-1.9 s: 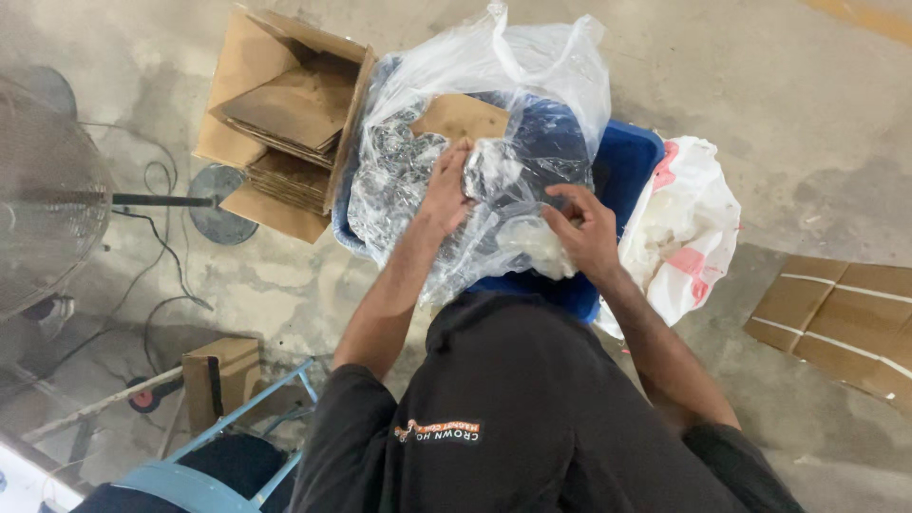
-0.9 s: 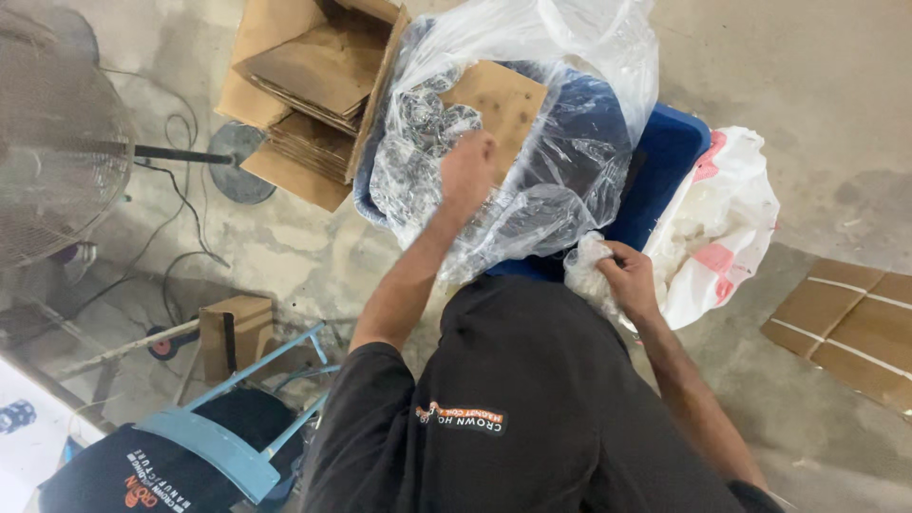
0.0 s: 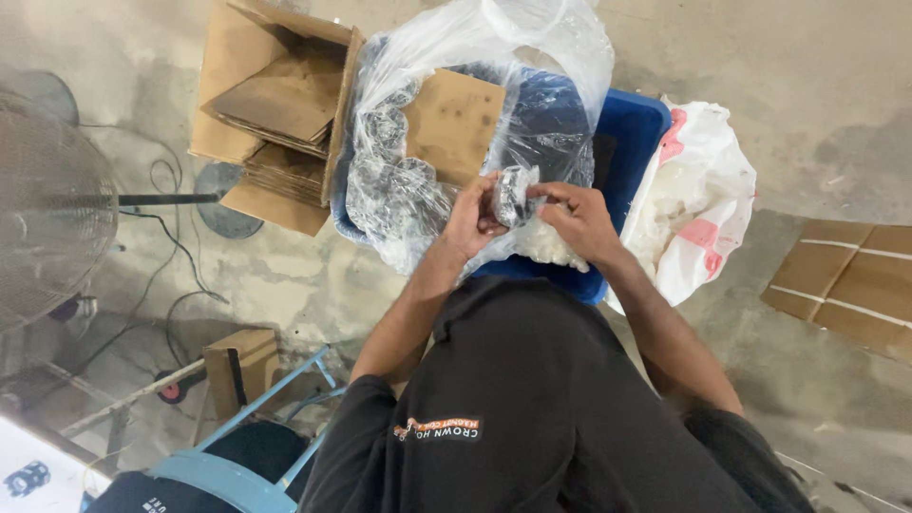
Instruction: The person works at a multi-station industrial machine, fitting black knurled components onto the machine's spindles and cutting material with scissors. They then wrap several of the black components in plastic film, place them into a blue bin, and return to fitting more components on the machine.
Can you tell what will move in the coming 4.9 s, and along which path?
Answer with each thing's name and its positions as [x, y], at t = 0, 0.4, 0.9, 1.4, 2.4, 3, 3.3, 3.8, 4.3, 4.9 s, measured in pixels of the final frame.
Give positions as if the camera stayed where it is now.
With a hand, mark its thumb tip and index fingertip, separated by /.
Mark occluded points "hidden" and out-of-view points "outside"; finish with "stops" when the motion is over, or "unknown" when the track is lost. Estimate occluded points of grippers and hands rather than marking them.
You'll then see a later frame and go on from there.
crumpled wad of plastic film: [550, 242] [589, 253] [570, 266] [570, 265] [605, 223] [573, 257] [560, 271] [555, 258] [562, 240] [601, 299]
film-wrapped black component: [512, 195] [538, 217] [549, 245] hidden hidden hidden hidden hidden hidden hidden
film-wrapped black component: [398, 88] [398, 88] [399, 85] [401, 81] [522, 206] [552, 243] [545, 241] hidden hidden [582, 280]
left hand: [489, 182]/[501, 183] [525, 201]/[521, 208] [558, 221]/[556, 224] [410, 75]/[400, 78] [506, 199]/[508, 201] [552, 232]/[548, 219] [536, 232]/[550, 222] [526, 226]/[530, 199] [551, 230]/[574, 234] [591, 297]/[575, 276]
right hand: [542, 207]/[534, 196] [598, 214]/[595, 222] [577, 255]/[572, 255] [575, 235]/[579, 257] [533, 209]/[533, 197] [559, 248]/[560, 240] [561, 239]/[564, 238] [547, 221]/[542, 224] [597, 205]/[588, 210] [616, 291]/[622, 278]

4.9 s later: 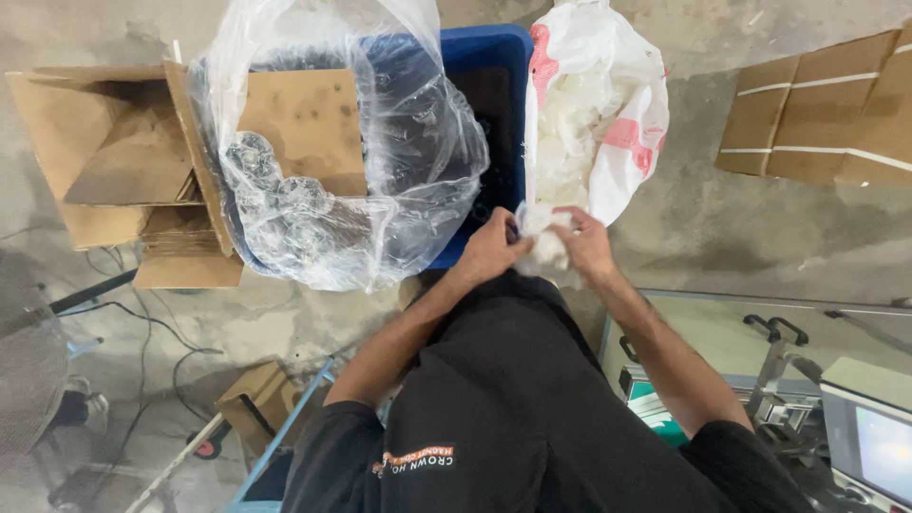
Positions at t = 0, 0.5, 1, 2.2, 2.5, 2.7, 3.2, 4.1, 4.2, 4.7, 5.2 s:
film-wrapped black component: [512, 232] [474, 190] hidden hidden hidden hidden hidden hidden hidden hidden hidden
left hand: [530, 242]/[511, 225] [482, 192]/[480, 175] [494, 205]/[495, 193] [461, 219]/[460, 201] [457, 219]/[459, 187] [457, 215]/[454, 187] [500, 232]/[497, 207] outside outside outside outside
right hand: [555, 225]/[557, 209] [518, 136]/[524, 109] [548, 121]/[547, 110] [549, 224]/[553, 216] [541, 358]/[531, 355] [515, 411]/[502, 415] [569, 487]/[562, 478] outside outside outside outside

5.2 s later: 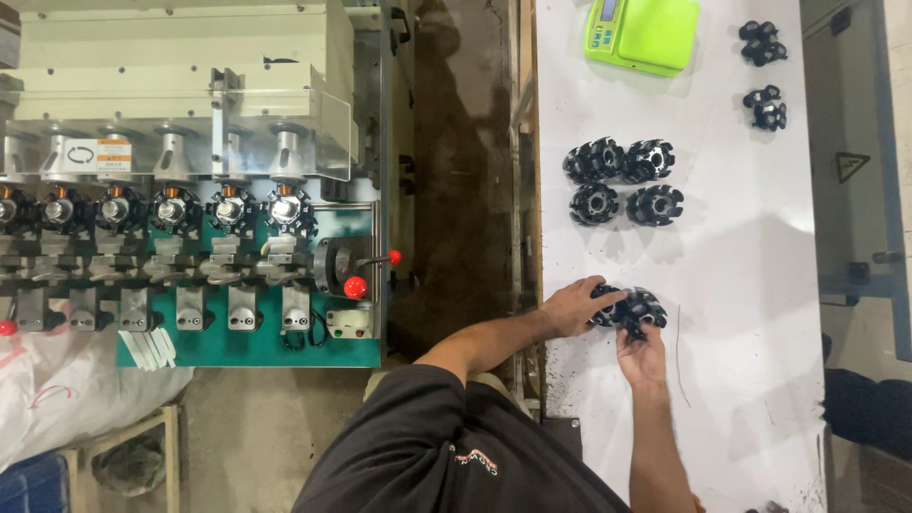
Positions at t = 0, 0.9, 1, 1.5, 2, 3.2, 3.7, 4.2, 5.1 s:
black knurled component stack: [608, 305] [470, 337] [431, 337] [234, 362] [232, 332] [221, 325] stops
black knurled component stack: [641, 312] [655, 303] [663, 300] [410, 352] [246, 334] [230, 336] stops
left hand: [593, 329]/[627, 295] [480, 361]/[473, 311] [447, 359]/[428, 313] [263, 369]/[221, 346] [248, 342]/[234, 298] [322, 280]/[360, 286] [304, 334]/[303, 301] [264, 298]/[283, 291] [257, 323]/[253, 288]
right hand: [645, 314]/[643, 303] [662, 296]/[658, 278] [668, 295]/[662, 278] [411, 339]/[405, 340] [256, 326]/[273, 329] [348, 320]/[345, 318] [342, 355]/[342, 348] [289, 326]/[277, 330] [311, 349]/[309, 344]

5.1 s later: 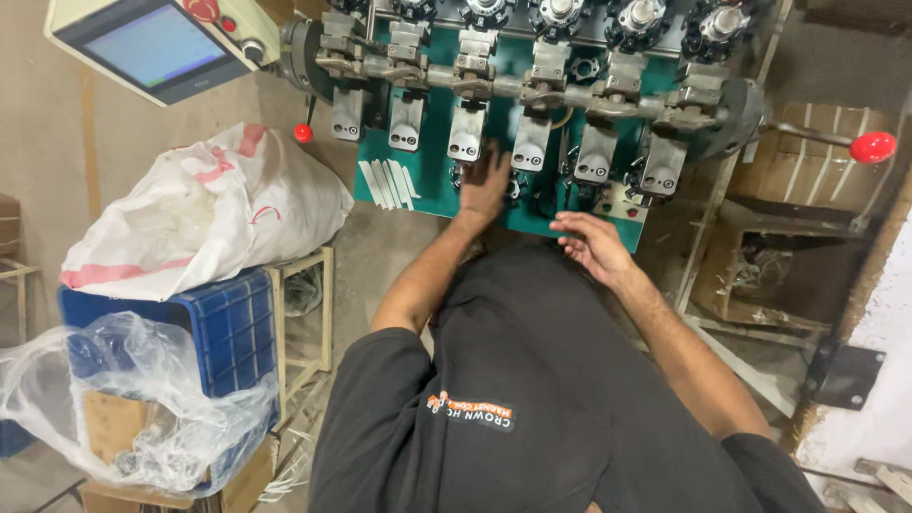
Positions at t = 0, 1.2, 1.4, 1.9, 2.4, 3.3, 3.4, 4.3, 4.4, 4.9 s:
black knurled component stack: [462, 177] [462, 177] [462, 177] [462, 177] [462, 177] [462, 177] [462, 177] [462, 177] [462, 177] [473, 200]
black knurled component stack: [514, 188] [514, 188] [512, 185] [509, 221] [460, 163] [466, 155] stops
black knurled component: hidden hidden hidden hidden hidden [455, 173] [455, 174] [395, 141] [406, 148] [407, 142]
left hand: [501, 181]/[512, 139] [523, 124]/[536, 130] [523, 192]/[524, 165] [522, 230]/[524, 175] [448, 116]/[484, 124] [492, 196]/[489, 149] [494, 181]/[480, 146] [433, 121]/[465, 135] [459, 155]/[459, 147] [487, 177]/[487, 172]
right hand: [568, 220]/[559, 213] [548, 212]/[543, 201] [576, 238]/[569, 233] [516, 231]/[503, 214] [473, 171]/[469, 169] [502, 212]/[501, 209] [478, 205]/[481, 195] [442, 215]/[438, 207] [468, 236]/[465, 231] [468, 214]/[479, 201]

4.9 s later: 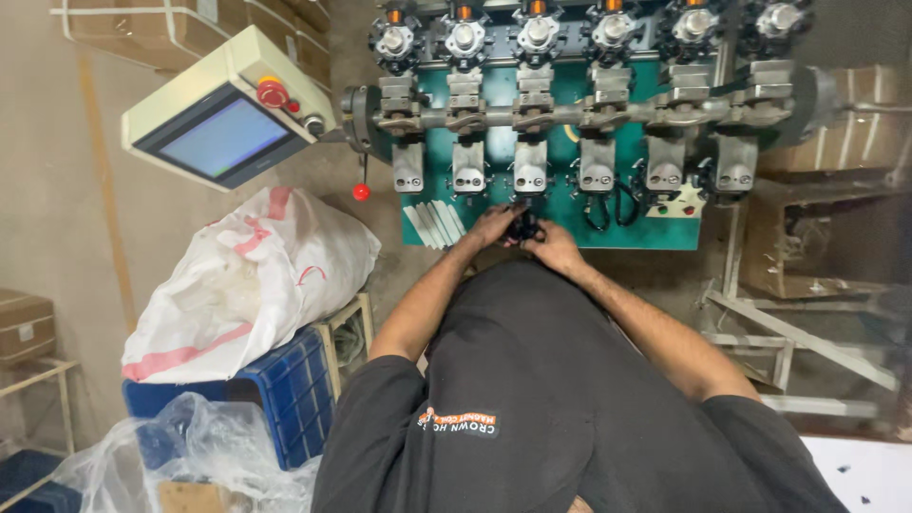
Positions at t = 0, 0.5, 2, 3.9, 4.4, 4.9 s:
black knurled component stack: [523, 225] [411, 194] [396, 46] stops
short lever with red knob: [362, 192] [362, 192] [352, 167] [362, 192] stops
left hand: [535, 201]/[528, 196] [393, 165]/[436, 160] [346, 135]/[361, 141] [444, 197]/[421, 183] [481, 263]/[479, 250] [467, 243]/[467, 236]
right hand: [518, 240]/[525, 225] [428, 200]/[426, 203] [850, 122]/outside [695, 205]/[702, 184] [627, 200]/[632, 184] [571, 188]/[573, 178]

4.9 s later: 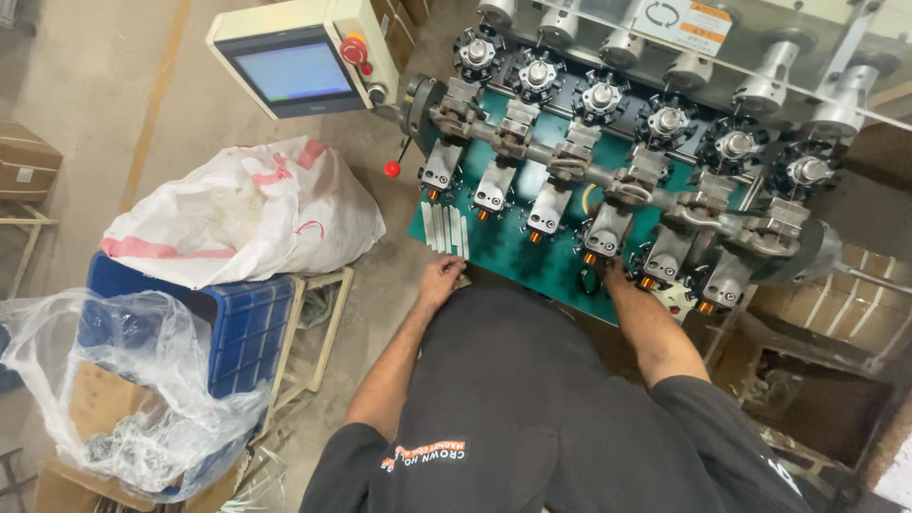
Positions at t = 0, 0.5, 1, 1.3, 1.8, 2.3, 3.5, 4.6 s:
roll of masking tape: [593, 200] [486, 247] [487, 267] [484, 294] [475, 294] [487, 283] [471, 291] [481, 304]
left hand: [466, 258]/[469, 253] [484, 203]/[503, 230] [493, 249]/[495, 254] [493, 279]/[491, 281] [511, 226]/[505, 216] [500, 271]/[495, 265] [498, 227]/[498, 208] [493, 232]/[492, 214]
right hand: [579, 249]/[584, 241] [485, 261]/[486, 249] [484, 280]/[488, 278] [487, 284]/[492, 286] [494, 266]/[490, 267] [489, 272]/[498, 264] [485, 262]/[481, 263] [490, 275]/[483, 275]

